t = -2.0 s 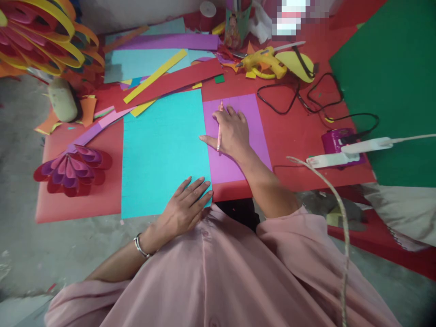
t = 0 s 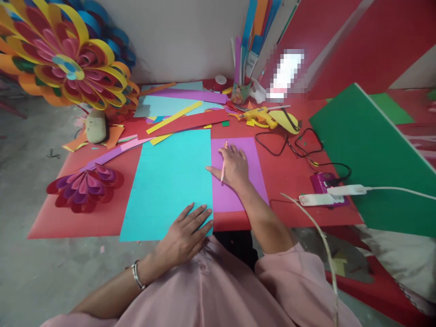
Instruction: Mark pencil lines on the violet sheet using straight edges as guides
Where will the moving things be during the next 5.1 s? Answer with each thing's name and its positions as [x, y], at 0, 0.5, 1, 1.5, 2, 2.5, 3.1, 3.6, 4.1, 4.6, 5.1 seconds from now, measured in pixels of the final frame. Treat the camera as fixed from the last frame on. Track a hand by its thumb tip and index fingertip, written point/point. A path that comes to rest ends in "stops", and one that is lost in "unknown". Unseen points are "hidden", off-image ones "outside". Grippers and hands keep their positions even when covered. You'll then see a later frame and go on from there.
left hand: [204, 235]/[216, 223] [206, 235]/[215, 223] [206, 235]/[215, 223] [206, 236]/[215, 224] [206, 235]/[215, 224] [206, 235]/[215, 224] [206, 236]/[215, 224] [205, 235]/[214, 224] [205, 235]/[215, 224] [202, 213]/[213, 204] [210, 164]/[216, 157]

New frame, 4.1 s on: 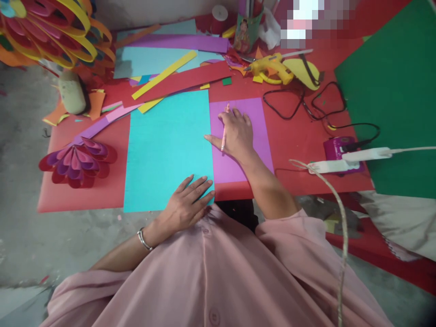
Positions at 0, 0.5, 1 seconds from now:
left hand: [207, 205]/[217, 195] [202, 185]/[213, 175] [209, 132]/[216, 125]

